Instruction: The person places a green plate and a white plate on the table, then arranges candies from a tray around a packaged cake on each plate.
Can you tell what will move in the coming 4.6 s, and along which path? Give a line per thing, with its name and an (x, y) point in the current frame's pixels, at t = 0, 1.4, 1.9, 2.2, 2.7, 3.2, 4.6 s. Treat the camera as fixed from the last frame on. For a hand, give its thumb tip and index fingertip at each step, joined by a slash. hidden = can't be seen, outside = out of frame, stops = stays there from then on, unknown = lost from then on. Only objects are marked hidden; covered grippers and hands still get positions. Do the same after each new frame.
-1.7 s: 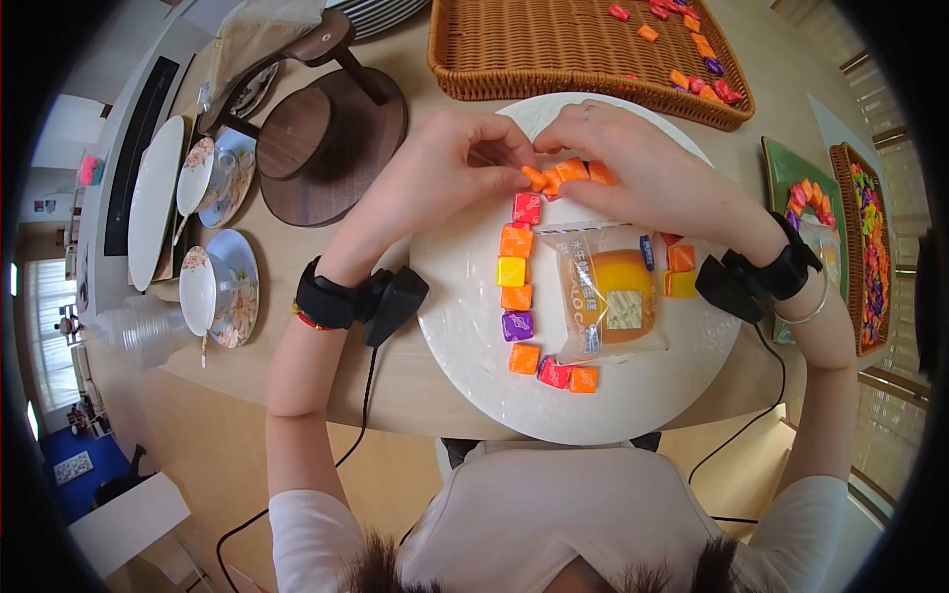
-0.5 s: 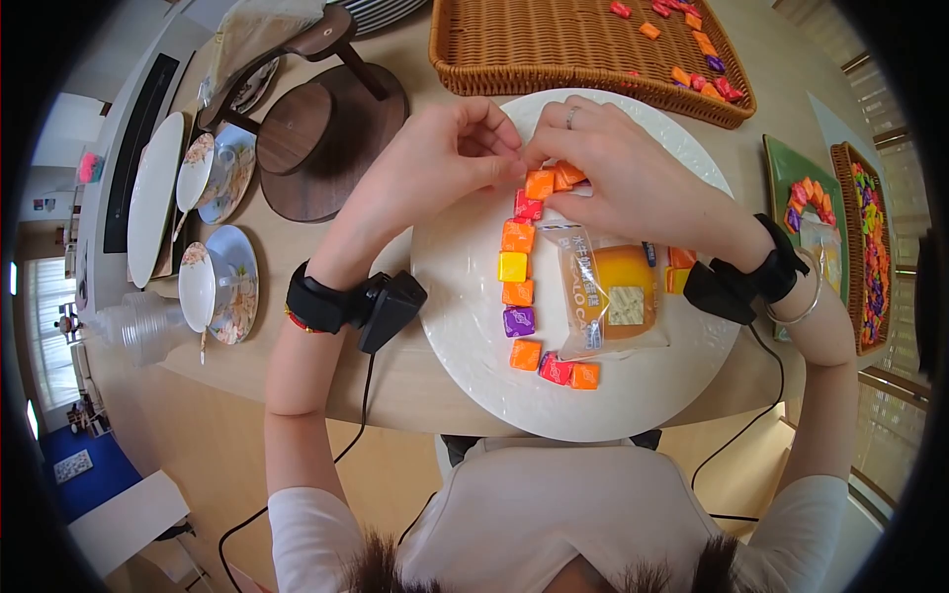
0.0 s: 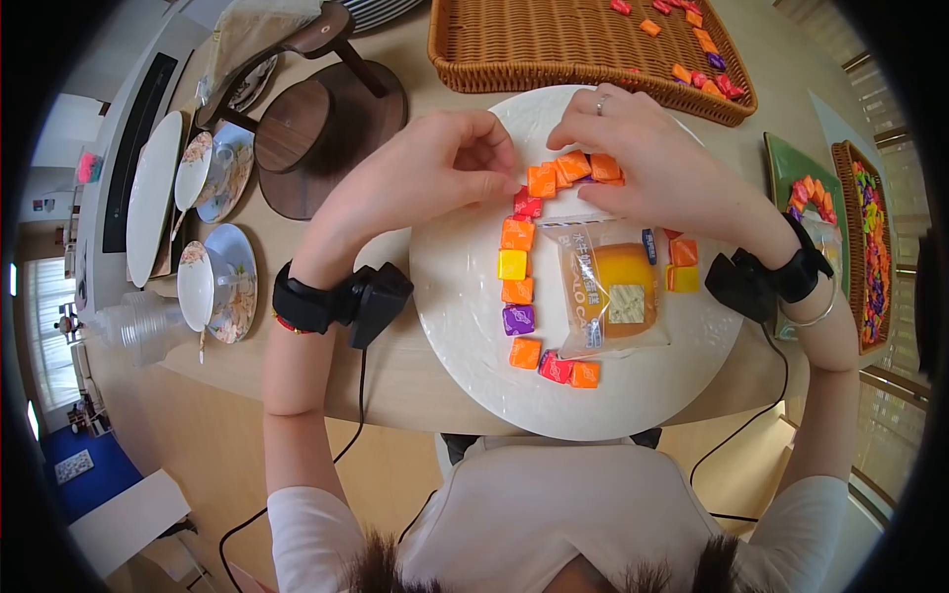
orange wrapped candy: (517, 234) (517, 237) (519, 242) (519, 230) (515, 213) stops
left hand: (509, 189)/(505, 177) (515, 222)/(506, 200) (529, 235)/(485, 203) (530, 239)/(497, 205) (511, 224)/(503, 183) (493, 233)/(487, 184) (510, 275)/(493, 245)
right hand: (586, 179)/(565, 151) (655, 170)/(644, 130) (706, 258)/(702, 220) (725, 314)/(725, 279) (733, 348)/(740, 318) (738, 348)/(741, 322) unknown

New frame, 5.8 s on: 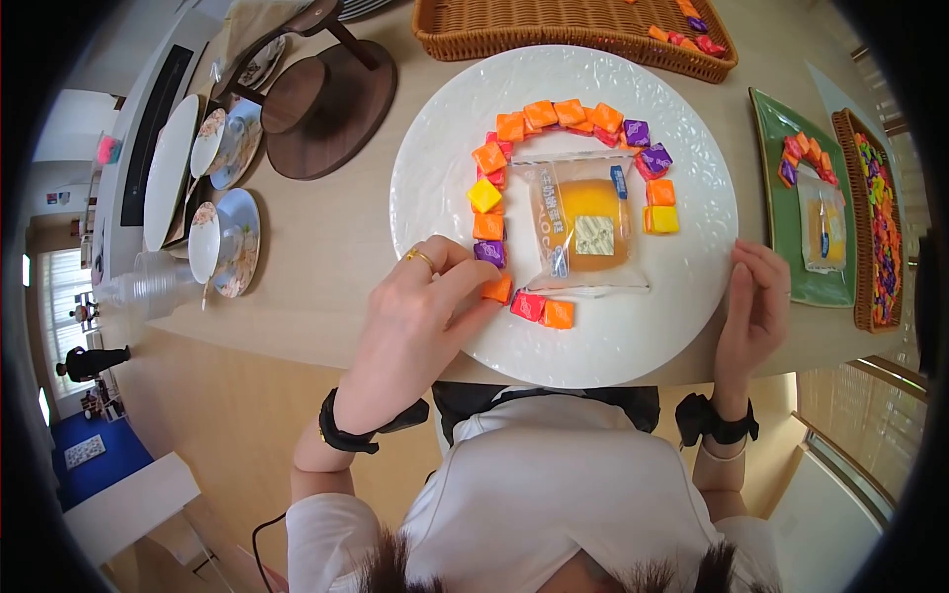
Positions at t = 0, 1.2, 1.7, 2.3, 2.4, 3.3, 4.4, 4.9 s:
left hand: (485, 307)/(494, 275) (434, 329)/(419, 286) (406, 322)/(399, 287) (405, 312)/(401, 286) (406, 312)/(402, 286) (410, 313)/(412, 296) (544, 353)/(568, 334) (548, 339)/(583, 316)
right hand: (739, 267)/(735, 253) (684, 52)/(670, 30) (684, 52)/(679, 33) (695, 17)/(695, 3) (700, 10)/(700, 0) (647, 45)/(652, 36) (613, 336)/(624, 312) (625, 357)/(635, 327)

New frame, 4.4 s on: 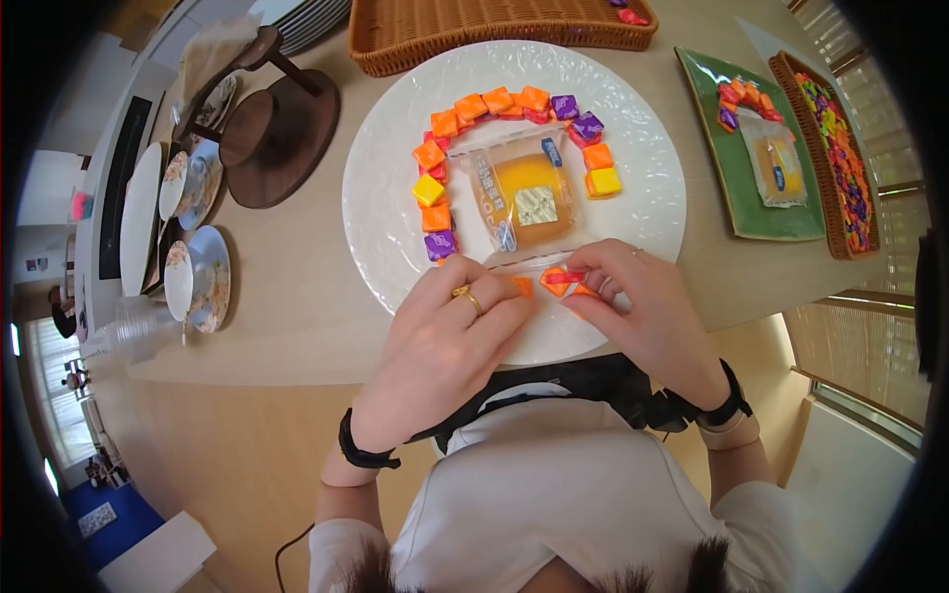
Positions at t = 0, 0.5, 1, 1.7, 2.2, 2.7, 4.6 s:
orange wrapped candy: (580, 292) (582, 295) (602, 292) (571, 291) (555, 299) (560, 314) (549, 290)
red wrapped candy: (562, 276) (548, 282) (533, 291) (511, 304) (473, 307) (476, 309) hidden
left hand: (508, 329)/(527, 303) (509, 315)/(538, 284) (525, 316)/(550, 276) (496, 313)/(514, 276) (464, 317)/(465, 282) (463, 321)/(469, 286) unknown
right hand: (574, 300)/(581, 275) (592, 321)/(595, 287) (614, 306)/(615, 294) (583, 305)/(592, 285) (568, 315)/(573, 299) (572, 327)/(566, 309) (558, 309)/(562, 286)

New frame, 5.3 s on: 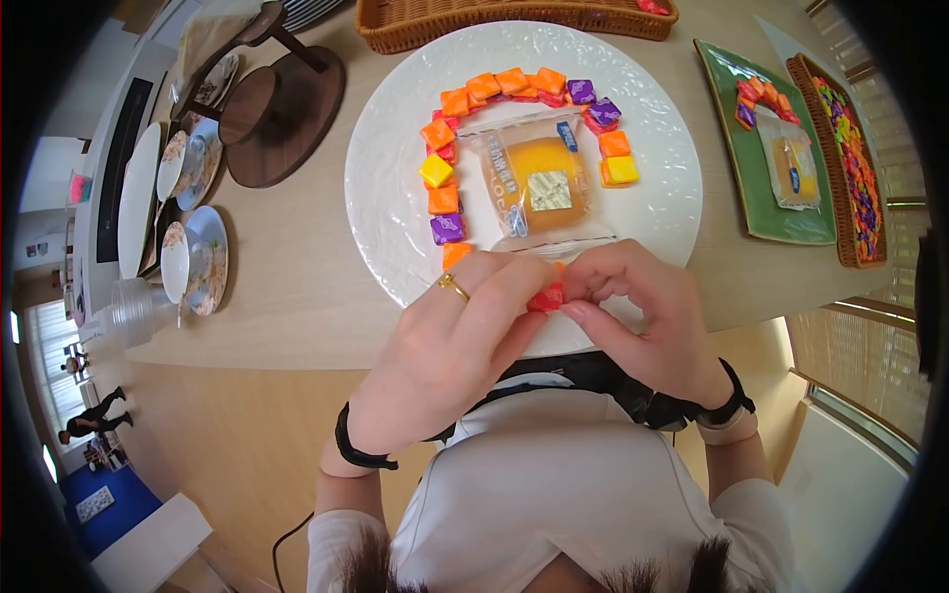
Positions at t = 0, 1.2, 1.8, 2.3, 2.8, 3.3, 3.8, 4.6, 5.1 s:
red wrapped candy: (547, 298) (596, 267) stops
red wrapped candy: hidden hidden hidden hidden hidden hidden (825, 143) (737, 294) (691, 285)
red wrapped candy: hidden hidden hidden hidden hidden hidden (842, 136) (769, 296) hidden
left hand: (529, 321)/(539, 274) (409, 268)/(394, 242) (381, 265)/(367, 238) (330, 277)/(306, 249) (329, 264)/(313, 239) outside outside outside unknown
right hand: (570, 315)/(567, 286) (614, 284)/(621, 267) (673, 263)/(674, 226) (660, 6)/outside outside outside (839, 149)/(828, 132) (744, 303)/(744, 282) unknown

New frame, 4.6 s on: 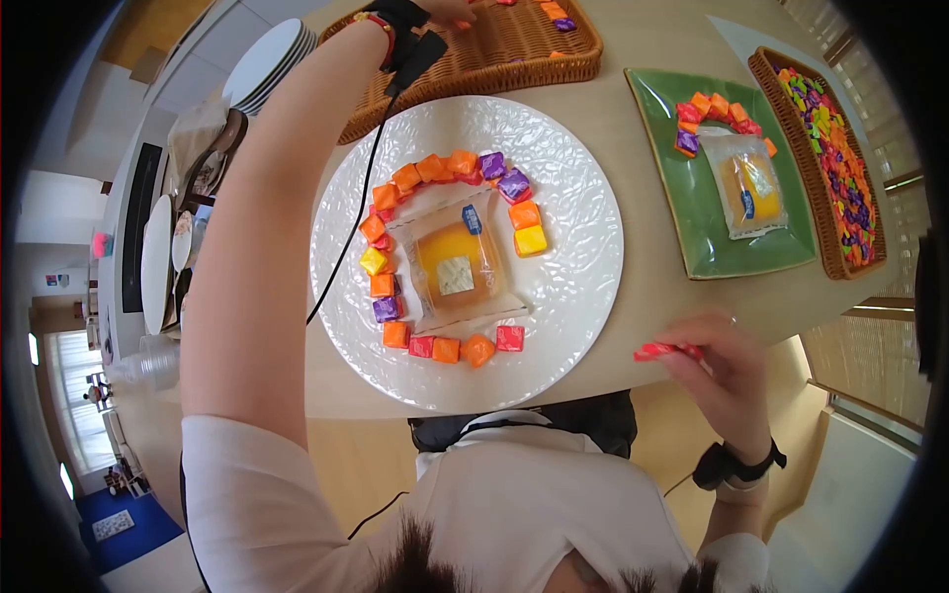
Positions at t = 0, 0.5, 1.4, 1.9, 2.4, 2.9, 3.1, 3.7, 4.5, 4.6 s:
red wrapped candy: (652, 351) (589, 352) (479, 349) stops
red wrapped candy: (687, 353) hidden hidden (533, 324) stops
red wrapped candy: hidden hidden hidden (263, 163) (286, 171) (306, 211) (365, 283) (525, 283) (497, 329) (495, 327)
orange wrapped candy: (463, 25) (426, 47) (253, 215) (263, 231) (284, 241) (296, 280) (347, 349) (431, 290) (385, 343) (386, 343)

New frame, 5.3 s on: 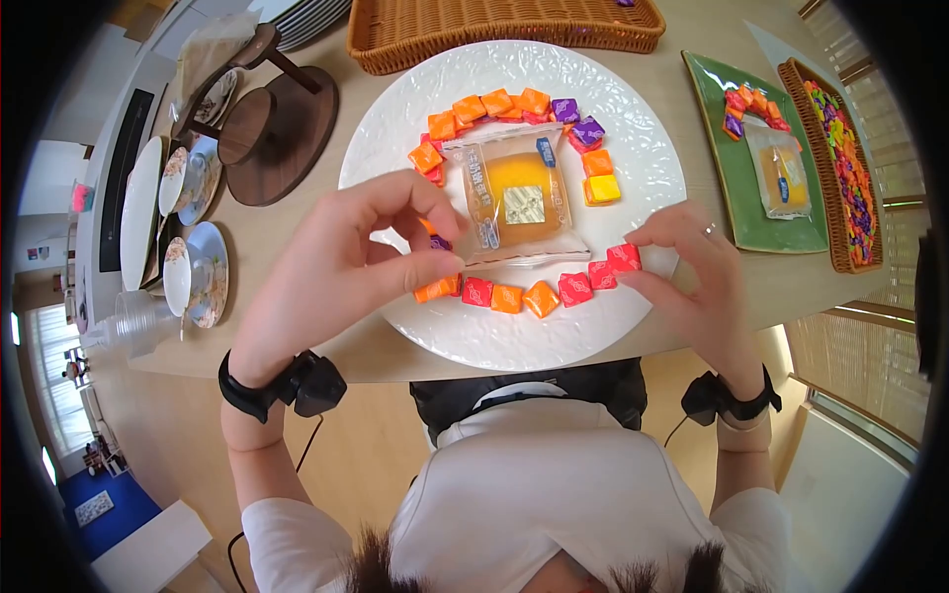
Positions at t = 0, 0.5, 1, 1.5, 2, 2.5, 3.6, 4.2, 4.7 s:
red wrapped candy: (624, 258) (604, 274) (598, 268) (595, 269) hidden hidden hidden (598, 268) (598, 268)
orange wrapped candy: (433, 291) (449, 316) (444, 317) (443, 323) (443, 323) (447, 326) (605, 249) (624, 233) (624, 234)
left hand: (452, 271)/(450, 234) (472, 299)/(473, 266) (467, 302)/(468, 270) (465, 308)/(466, 272) (464, 308)/(465, 273) (468, 310)/(468, 275) (501, 310)/(503, 265) (499, 306)/(513, 276) (490, 314)/(517, 281)
right hand: (628, 276)/(637, 246) (614, 293)/(619, 257) (614, 286)/(605, 238) (586, 302)/(581, 249) (562, 311)/(549, 251) (533, 310)/(511, 233) (581, 278)/(599, 235) (602, 250)/(626, 214) (602, 253)/(626, 216)

